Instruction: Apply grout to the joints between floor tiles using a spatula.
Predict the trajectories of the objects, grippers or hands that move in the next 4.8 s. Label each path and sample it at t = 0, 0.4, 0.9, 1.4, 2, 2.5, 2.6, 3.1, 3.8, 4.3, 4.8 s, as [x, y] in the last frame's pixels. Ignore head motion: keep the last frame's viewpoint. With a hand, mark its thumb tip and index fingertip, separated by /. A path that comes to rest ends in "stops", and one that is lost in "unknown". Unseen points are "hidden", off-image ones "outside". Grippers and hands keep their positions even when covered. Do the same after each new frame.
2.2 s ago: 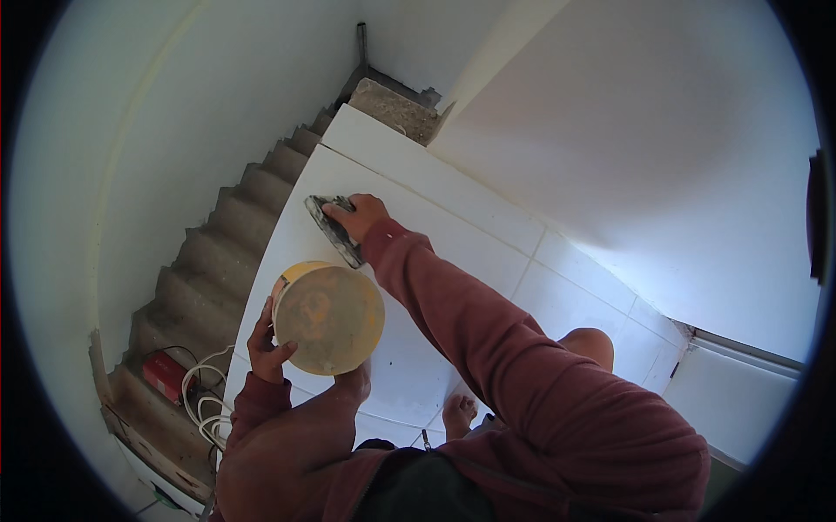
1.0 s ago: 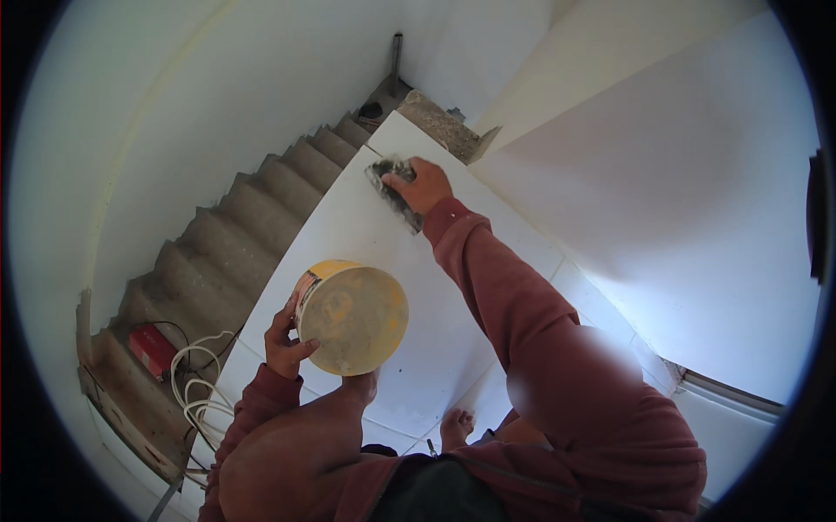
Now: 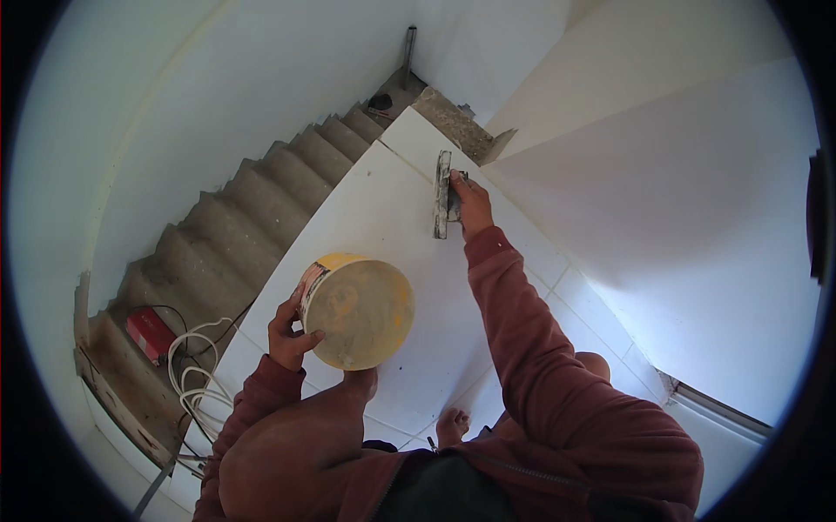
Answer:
dark grout-stained spatula float: [445, 196] [381, 197] [386, 174] [437, 177] [405, 163] [396, 162] [389, 186] [405, 148] [434, 199] [418, 193] [456, 211]
right hand: [438, 171]/[434, 184] [369, 177]/[392, 166] [373, 164]/[395, 153] [419, 157]/[439, 164] [395, 163]/[410, 143] [377, 158]/[401, 140] [371, 171]/[393, 156] [388, 147]/[404, 131] [415, 197]/[432, 184] [399, 197]/[417, 176] [444, 212]/[456, 189]

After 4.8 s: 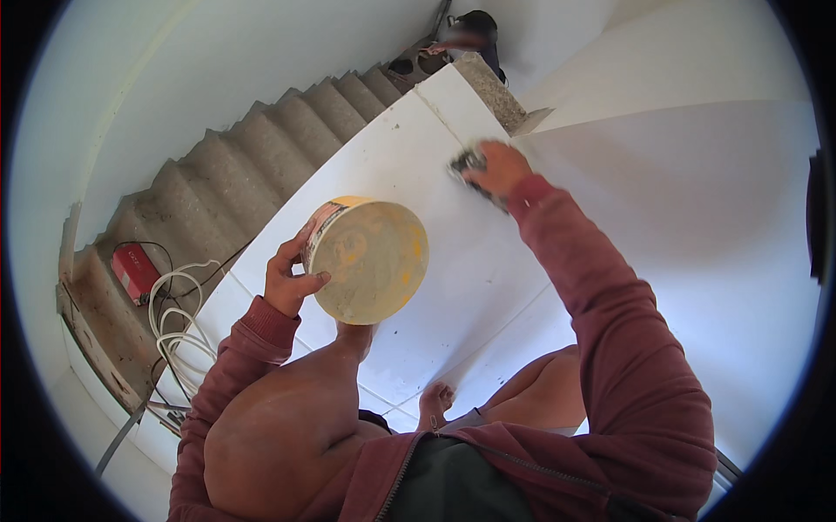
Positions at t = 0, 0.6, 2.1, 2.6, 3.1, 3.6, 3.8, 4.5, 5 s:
yellow plastic grout bucket: [367, 260] [365, 261] [366, 254] [386, 256] [336, 416] outside outside hidden hidden
dark grout-stained spatula float: [478, 177] [439, 154] [537, 310] [485, 389] [616, 483] [638, 484] hidden hidden hidden
left hand: [324, 280]/[312, 228] [322, 282]/[310, 228] [325, 263]/[318, 206] [371, 284]/[338, 223] [336, 487]/[265, 431] outside unknown
right hand: [466, 176]/[481, 156] [427, 144]/[448, 128] [526, 314]/[534, 293] [488, 398]/[495, 374] [605, 493]/[622, 473] [634, 480]/[644, 461] unknown

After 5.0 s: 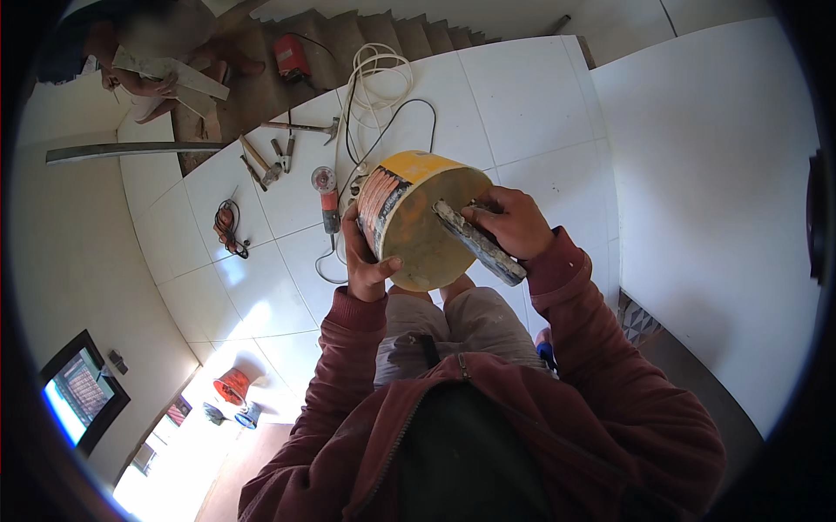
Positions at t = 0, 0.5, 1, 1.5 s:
yellow plastic grout bucket: [425, 219] [400, 234] [362, 240] [367, 202]
dark grout-stained spatula float: [479, 241] [446, 271] [458, 221] [451, 198]
left hand: [397, 263]/[365, 198] [381, 255]/[360, 215] [348, 253]/[332, 237] [339, 216]/[341, 196]
right hand: [461, 216]/[465, 213] [431, 250]/[425, 255] [466, 219]/[454, 210] [461, 199]/[453, 190]

